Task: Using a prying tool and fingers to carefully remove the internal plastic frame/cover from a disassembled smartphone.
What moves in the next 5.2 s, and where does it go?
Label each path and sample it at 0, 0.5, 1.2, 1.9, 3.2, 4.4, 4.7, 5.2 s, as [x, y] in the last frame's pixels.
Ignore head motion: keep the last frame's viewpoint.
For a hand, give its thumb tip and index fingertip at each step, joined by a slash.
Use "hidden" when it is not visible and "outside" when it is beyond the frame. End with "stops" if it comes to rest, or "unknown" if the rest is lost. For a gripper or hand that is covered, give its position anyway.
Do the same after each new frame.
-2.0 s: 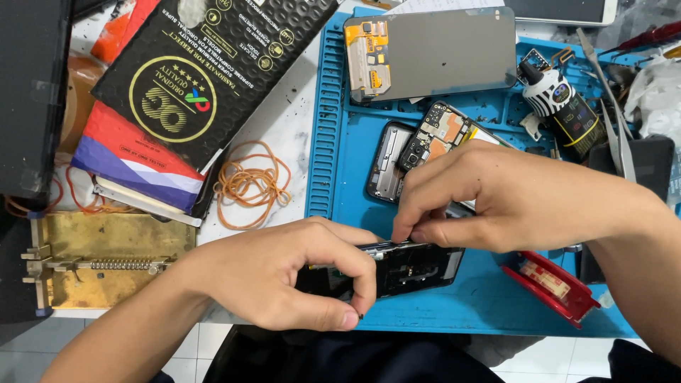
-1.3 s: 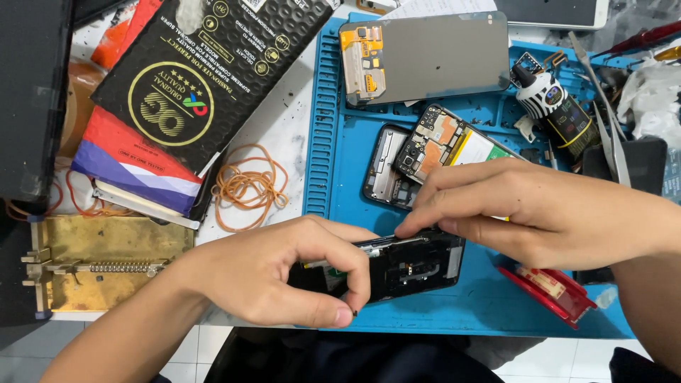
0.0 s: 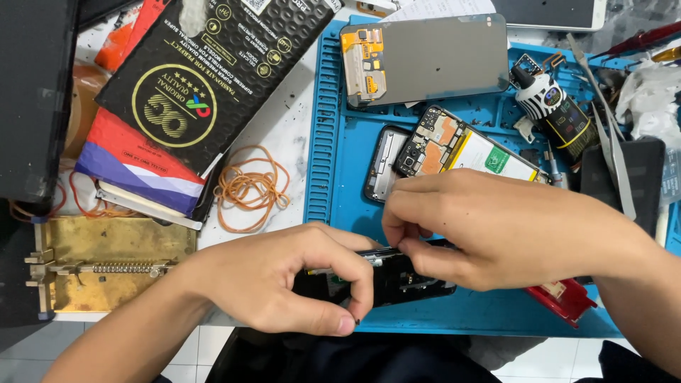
black smartphone frame: [380, 276] [379, 275] [380, 272] [380, 276] [416, 302] [433, 362] [469, 286] [449, 278]
left hand: [357, 328]/[348, 327] [354, 328]/[345, 328] [357, 325]/[345, 326] [358, 330]/[348, 327] [397, 362]/[379, 355] outside [464, 345]/[433, 331] [433, 317]/[415, 312]
right hand: [410, 249]/[412, 253] [415, 227]/[403, 238] [417, 244]/[396, 235] [415, 248]/[404, 256] [481, 259]/[440, 258] [441, 186]/[448, 181] [531, 235]/[518, 228] [493, 248]/[483, 258]

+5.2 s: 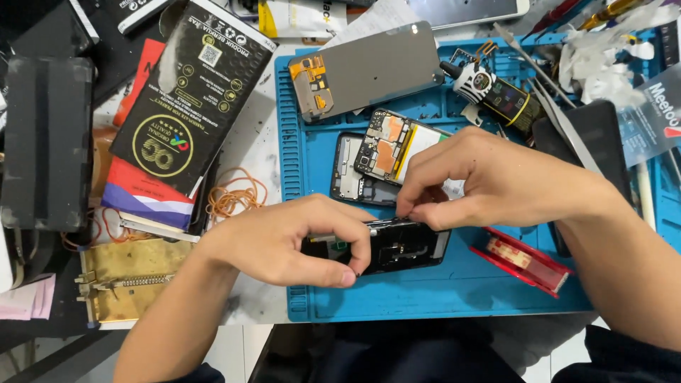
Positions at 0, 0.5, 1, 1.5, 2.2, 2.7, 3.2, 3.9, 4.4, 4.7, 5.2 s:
black smartphone frame: [377, 247] [376, 247] [377, 244] [372, 237] [385, 256] stops
left hand: [358, 279]/[351, 279] [359, 281]/[349, 280] [360, 279]/[349, 280] [354, 275]/[343, 276] [371, 290]/[360, 290] stops
right hand: [412, 217]/[411, 228] [406, 222]/[404, 229] [412, 218]/[396, 225] [431, 210]/[395, 211] [416, 226]/[399, 233] [419, 228]/[405, 228] [419, 226]/[406, 231] [434, 224]/[398, 220] [432, 201]/[410, 224] [432, 207]/[413, 222] [419, 223]/[398, 220]

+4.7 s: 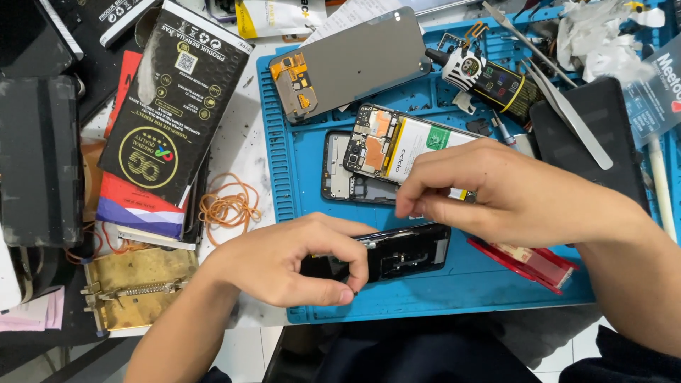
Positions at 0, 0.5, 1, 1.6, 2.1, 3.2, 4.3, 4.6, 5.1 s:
black smartphone frame: [376, 256] [375, 256] [374, 258] [375, 258] [375, 258] [376, 260] [378, 263] [372, 252] [361, 230]
left hand: [359, 295]/[348, 296] [358, 295]/[349, 295] [358, 296]/[349, 296] [357, 297]/[349, 297] [360, 298]/[349, 297] [360, 299]/[349, 296] [363, 299]/[351, 299] [354, 289]/[345, 290] [356, 269]/[352, 271]
right hand: [419, 206]/[401, 221] [405, 224]/[385, 220] [400, 226]/[389, 232] [396, 230]/[393, 237] [419, 225]/[390, 238] [402, 229]/[395, 236] [413, 235]/[395, 244] [428, 218]/[395, 227] [391, 256]/[383, 252]

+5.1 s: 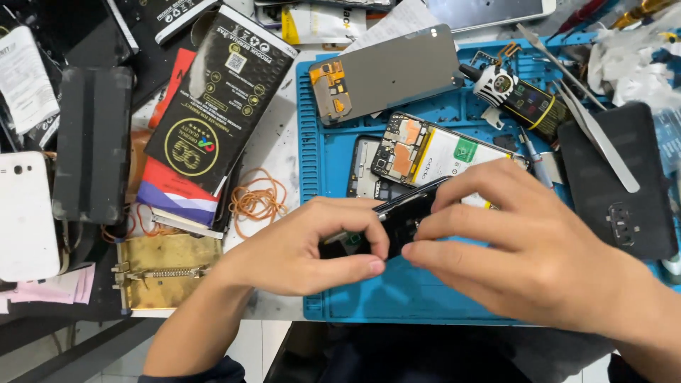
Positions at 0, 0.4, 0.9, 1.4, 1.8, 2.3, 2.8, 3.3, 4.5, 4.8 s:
black smartphone frame: [392, 228] [390, 219] [377, 221] [381, 225] [383, 229] [383, 230] [389, 231] [404, 238] [410, 231] [409, 233]
left hand: [385, 264]/[379, 267] [388, 263]/[390, 261] [372, 266]/[378, 214] [372, 272]/[398, 182] [376, 276]/[402, 191] [380, 282]/[404, 193] [387, 288]/[411, 199] [393, 300]/[420, 215] [404, 289]/[423, 202] [402, 292]/[422, 202]
right hand: [420, 254]/[412, 250] [404, 256]/[402, 252] [425, 223]/[427, 213] [427, 211]/[426, 197] [425, 198]/[426, 189] [422, 197]/[423, 192] [426, 205]/[430, 203] [434, 221]/[430, 216] [433, 207]/[425, 203] [433, 214]/[424, 203]

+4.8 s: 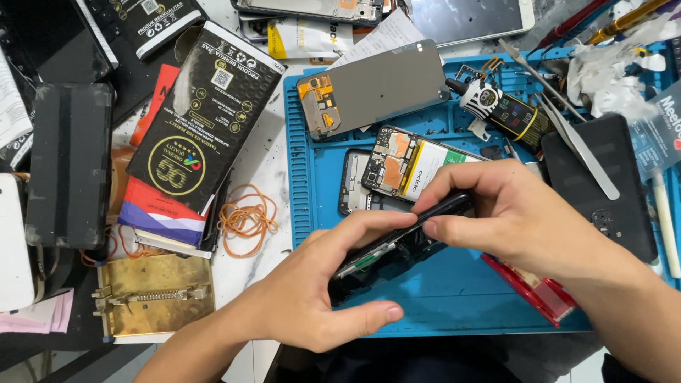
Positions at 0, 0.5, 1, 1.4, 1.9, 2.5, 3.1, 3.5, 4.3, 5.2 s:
black smartphone frame: [400, 248] [406, 249] [445, 224] [520, 253] [478, 247] [462, 249] [451, 245] [452, 239] [471, 253] [462, 246]
left hand: [396, 310]/[412, 217] [405, 317]/[419, 222] [470, 307]/[455, 203] [530, 282]/[530, 236] [483, 214]/[483, 218] [453, 207]/[453, 208] [427, 203]/[435, 179] [429, 210]/[424, 170] [448, 227]/[444, 186] [439, 227]/[444, 197]
right hand: [422, 227]/[414, 216] [428, 228]/[426, 225] [463, 201]/[458, 181] [526, 206]/[536, 178] [489, 219]/[500, 193] [489, 227]/[479, 136] [472, 220]/[480, 207] [472, 220]/[473, 213] [484, 258]/[489, 238] [478, 266]/[476, 227]

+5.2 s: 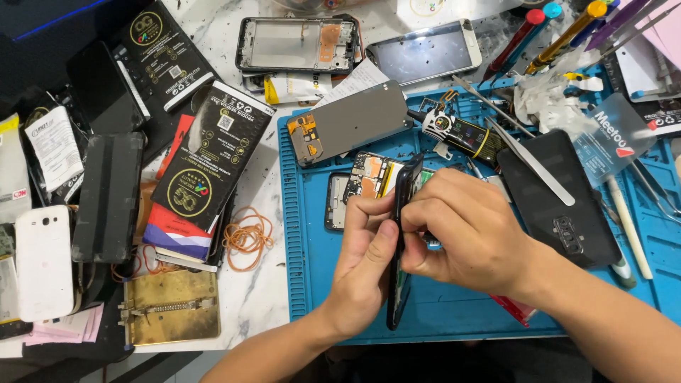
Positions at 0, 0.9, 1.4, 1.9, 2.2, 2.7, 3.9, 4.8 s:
black smartphone frame: [403, 243] [396, 239] [409, 237] [387, 226] [381, 221] [381, 223] [384, 218] [393, 220]
left hand: [388, 230]/[397, 206] [381, 225]/[387, 224] [373, 219]/[380, 216] [344, 204]/[350, 211] [336, 200]/[344, 207] [334, 200]/[341, 206] [346, 223]/[351, 208] [361, 250]/[361, 229]
right hand: [400, 252]/[411, 226] [399, 234]/[408, 235] [512, 218]/[521, 228] [463, 147]/[491, 57] [414, 209]/[398, 188] [435, 183]/[416, 184] [427, 188]/[425, 191] [437, 193]/[440, 199]

